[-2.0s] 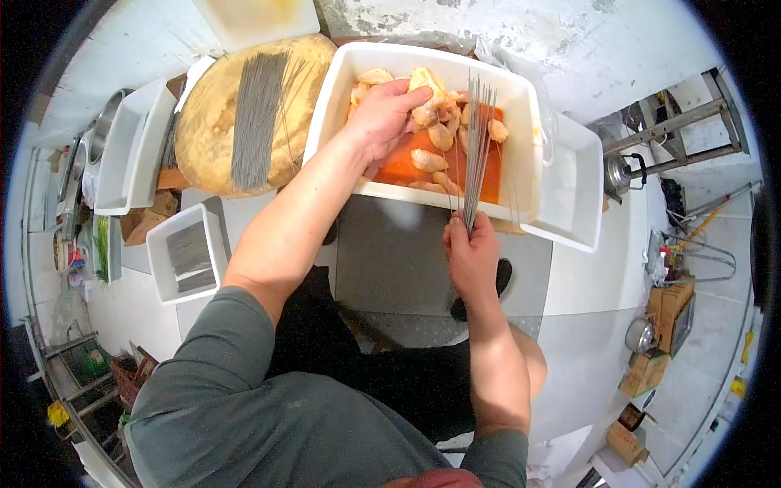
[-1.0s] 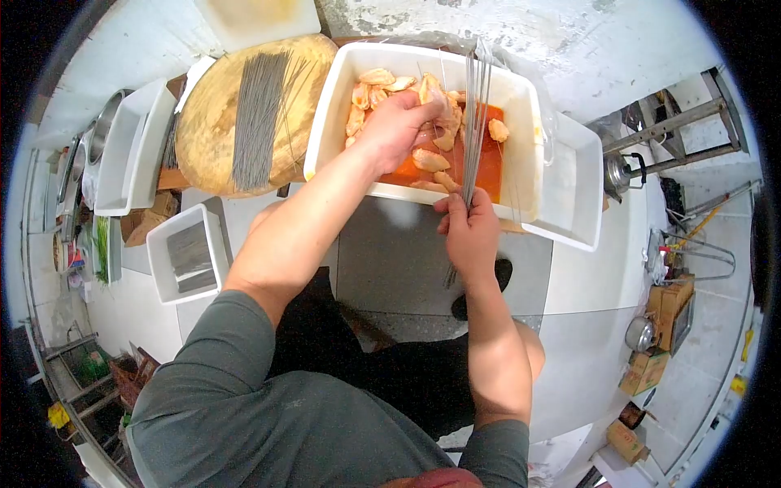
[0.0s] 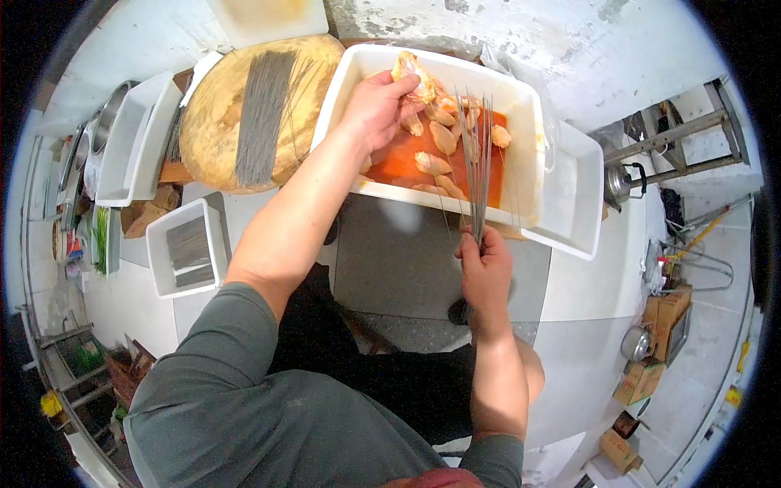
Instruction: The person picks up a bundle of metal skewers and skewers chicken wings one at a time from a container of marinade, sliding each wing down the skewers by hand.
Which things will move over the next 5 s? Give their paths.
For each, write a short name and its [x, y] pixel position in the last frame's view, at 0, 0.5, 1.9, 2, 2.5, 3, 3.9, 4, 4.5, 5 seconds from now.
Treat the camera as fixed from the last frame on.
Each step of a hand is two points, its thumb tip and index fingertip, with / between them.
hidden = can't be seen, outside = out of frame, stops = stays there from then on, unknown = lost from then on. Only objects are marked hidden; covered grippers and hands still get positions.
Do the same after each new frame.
bundle of metal skewers: [478, 198] [476, 197] [470, 165] [468, 165] [459, 169] [463, 170] [527, 169] [529, 169] [531, 165] [552, 164]
marinated chicken wing: [414, 78] [420, 79] [437, 102] [435, 100] [432, 94] [432, 95] [503, 111] [506, 117] [502, 129] [484, 128]
pair of metal skewers: [450, 195] [450, 195] [443, 179] [441, 177] [435, 170] [436, 169] [504, 174] [506, 176] [505, 178] [480, 179]
left hand: [415, 74]/[419, 76] [422, 78]/[426, 80] [438, 98]/[445, 102] [436, 97]/[442, 101] [426, 89]/[431, 96] [432, 97]/[436, 100] [419, 91]/[427, 99] [420, 93]/[428, 101] [408, 91]/[419, 97] [413, 92]/[423, 104]
right hand: [466, 236]/[466, 234] [464, 232]/[461, 234] [455, 188]/[450, 195] [454, 188]/[449, 193] [447, 198]/[442, 190] [446, 197]/[442, 202] [515, 183]/[511, 184] [516, 184]/[513, 183] [520, 170]/[516, 173] [540, 172]/[533, 177]

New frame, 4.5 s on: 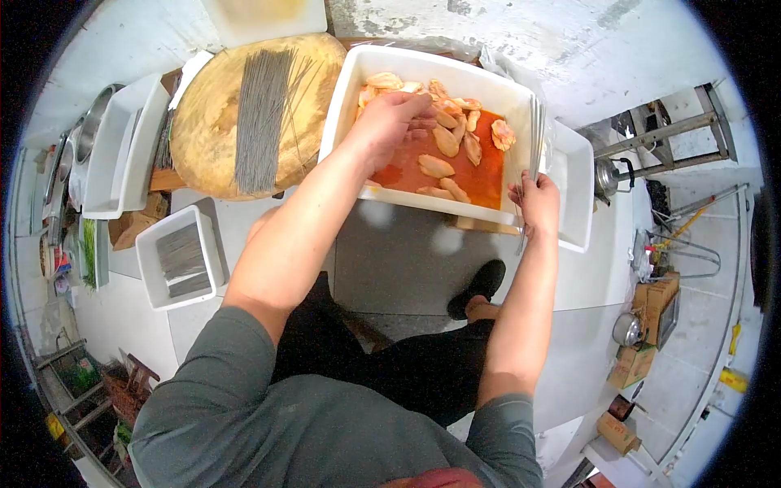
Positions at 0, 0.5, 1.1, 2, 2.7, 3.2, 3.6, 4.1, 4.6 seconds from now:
bundle of metal skewers: [535, 168] [556, 170] [577, 205] [572, 207] [569, 200] [565, 200] [563, 199] [566, 206] [569, 207]
marinated chicken wing: [502, 131] [485, 130] stops
pair of metal skewers: [509, 181] [485, 182] stops
left hand: [424, 98]/[432, 103] [428, 99]/[437, 111] [453, 163]/[450, 147] [426, 158]/[448, 148] [472, 131]/[486, 110] [467, 127]/[473, 116] [472, 129]/[467, 124] [450, 142]/[447, 130] [439, 146]/[445, 113]
right hand: [524, 173]/[520, 176] [545, 177]/[537, 181] [567, 217]/[556, 218] [564, 220]/[553, 219] [560, 215]/[551, 216] [559, 215]/[551, 216] [556, 214]/[549, 214] [559, 220]/[553, 219] [562, 220]/[555, 218]

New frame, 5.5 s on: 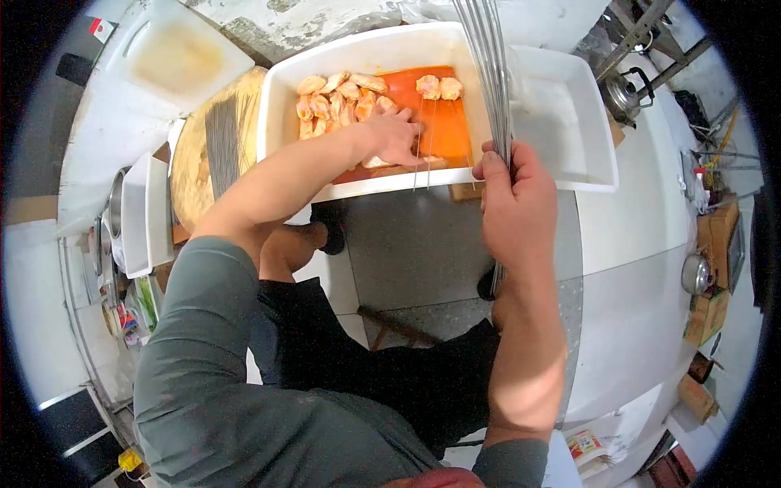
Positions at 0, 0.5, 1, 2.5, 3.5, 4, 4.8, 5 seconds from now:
bundle of metal skewers: [500, 132] [511, 136] [463, 150] [412, 175] [404, 161] stops
marinated chicken wing: hidden hidden [329, 105] [300, 98] [299, 84] [308, 87] [303, 90] [299, 89]
left hand: [419, 162]/[419, 129] [387, 152]/[393, 136] [327, 110]/[330, 111] [289, 88]/[303, 84] [286, 89]/[299, 73] [293, 85]/[308, 84] stops
right hand: [491, 155]/[487, 155] [500, 158]/[496, 164] [458, 182]/[455, 182] [403, 213]/[407, 211] [397, 198]/[399, 201] stops

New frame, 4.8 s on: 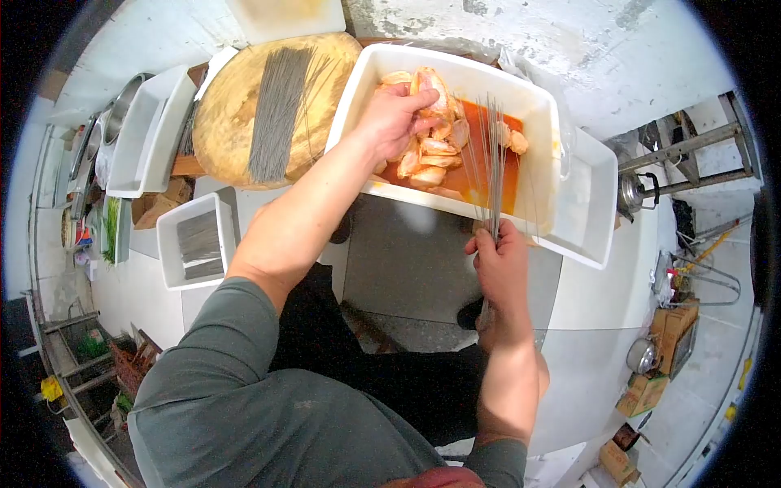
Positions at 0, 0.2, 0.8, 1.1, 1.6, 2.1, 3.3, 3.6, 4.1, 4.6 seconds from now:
bundle of metal skewers: [494, 205] [494, 204] [493, 206] [493, 206] [489, 204] [494, 196] [494, 189] [480, 191] [489, 200] [499, 214]
marinated chicken wing: [431, 93] [426, 89] [422, 86] [422, 84] [436, 94] hidden [447, 111] [446, 105] [442, 101] [425, 88]
pair of metal skewers: hidden hidden hidden hidden [471, 194] [477, 189] [467, 182] [461, 180] [460, 188] [457, 195]
left hand: [430, 85]/[435, 87] [430, 87]/[432, 83] [425, 83]/[426, 82] [425, 81]/[425, 82] [440, 89]/[440, 93] [454, 108]/[462, 118] [445, 109]/[447, 110] [449, 101]/[443, 110] [444, 100]/[446, 102] [425, 84]/[430, 87]
right hand: [481, 232]/[479, 233] [481, 232]/[479, 233] [481, 235]/[479, 238] [480, 235]/[478, 238] [475, 229]/[472, 234] [476, 216]/[474, 223] [477, 207]/[475, 213] [468, 210]/[467, 215] [470, 213]/[470, 219] [479, 239]/[479, 237]

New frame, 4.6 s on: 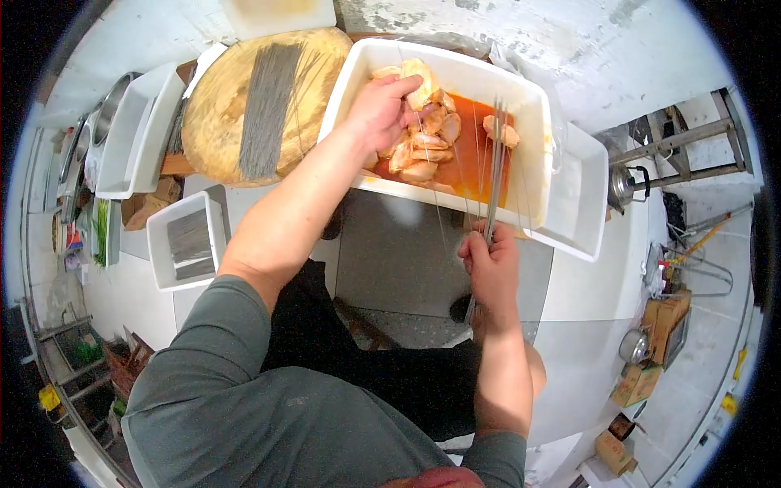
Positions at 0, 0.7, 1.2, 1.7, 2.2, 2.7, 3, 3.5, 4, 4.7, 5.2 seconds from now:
bundle of metal skewers: [492, 207] [486, 211] [486, 207] [489, 209] [487, 206] [486, 205] [483, 202] [479, 192] [475, 174] [471, 165] [452, 168]
marinated chicken wing: [417, 83] [423, 84] [422, 82] [419, 78] [421, 81] [426, 83] [435, 91] [441, 95] [444, 98] [439, 99] [432, 93]
pair of metal skewers: [450, 189] [446, 186] [448, 187] [449, 187] [445, 187] [445, 186] [443, 186] [450, 184] [443, 175] [437, 171] [433, 166]
left hand: [417, 78]/[422, 82] [428, 81]/[431, 79] [425, 78]/[432, 79] [418, 71]/[427, 74] [419, 72]/[427, 75] [426, 79]/[434, 83] [436, 91]/[441, 92] [445, 98]/[454, 100] [446, 100]/[456, 103] [437, 95]/[446, 103] [429, 86]/[437, 94]
right hand: [472, 233]/[472, 231] [470, 238]/[468, 236] [468, 234]/[465, 232] [472, 236]/[469, 234] [470, 237]/[468, 236] [469, 235]/[467, 234] [465, 233]/[462, 233] [460, 210]/[454, 214] [457, 190]/[451, 198] [455, 181]/[448, 187] [433, 188]/[433, 191]

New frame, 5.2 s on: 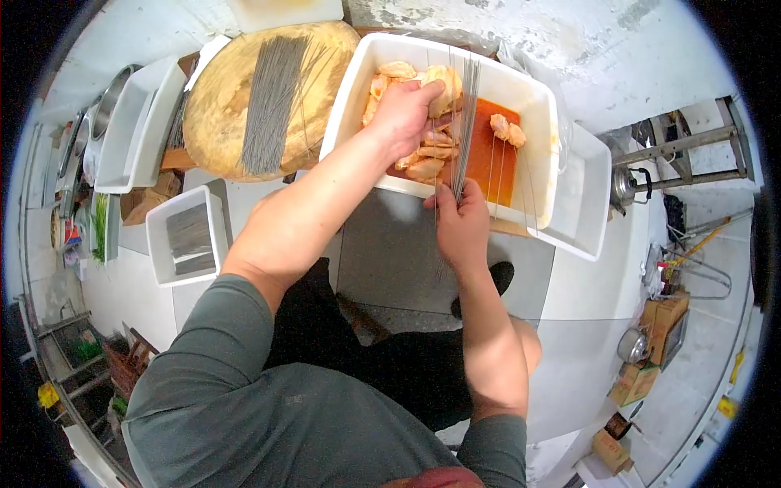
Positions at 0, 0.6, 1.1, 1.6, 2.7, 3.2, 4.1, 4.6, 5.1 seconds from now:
bundle of metal skewers: [461, 167] [467, 165] [473, 163] [535, 166] [560, 175] [592, 214] [604, 232] [523, 216] [500, 198]
marinated chicken wing: [441, 90] [447, 92] [448, 97] [515, 110] [514, 130] stops
marinated chicken wing: hidden hidden hidden hidden hidden hidden [448, 113] [430, 102] [444, 84]
pair of metal skewers: [442, 165] [446, 165] [452, 165] [512, 173] [513, 183] [513, 183] [513, 183] hidden hidden
left hand: [441, 83]/[448, 92] [447, 91]/[453, 94] [447, 90]/[454, 96] [447, 91]/[452, 98] [440, 84]/[448, 92] [440, 108]/[438, 116] [451, 123]/[438, 114] [432, 88]/[432, 97] [446, 88]/[451, 84]
right hand: [442, 186]/[441, 189] [444, 183]/[444, 184] [464, 177]/[456, 180] [526, 171]/[519, 173] [552, 173]/[543, 178] [578, 221]/[567, 229] [595, 237]/[582, 241] [514, 227]/[507, 222] [487, 214]/[484, 215]

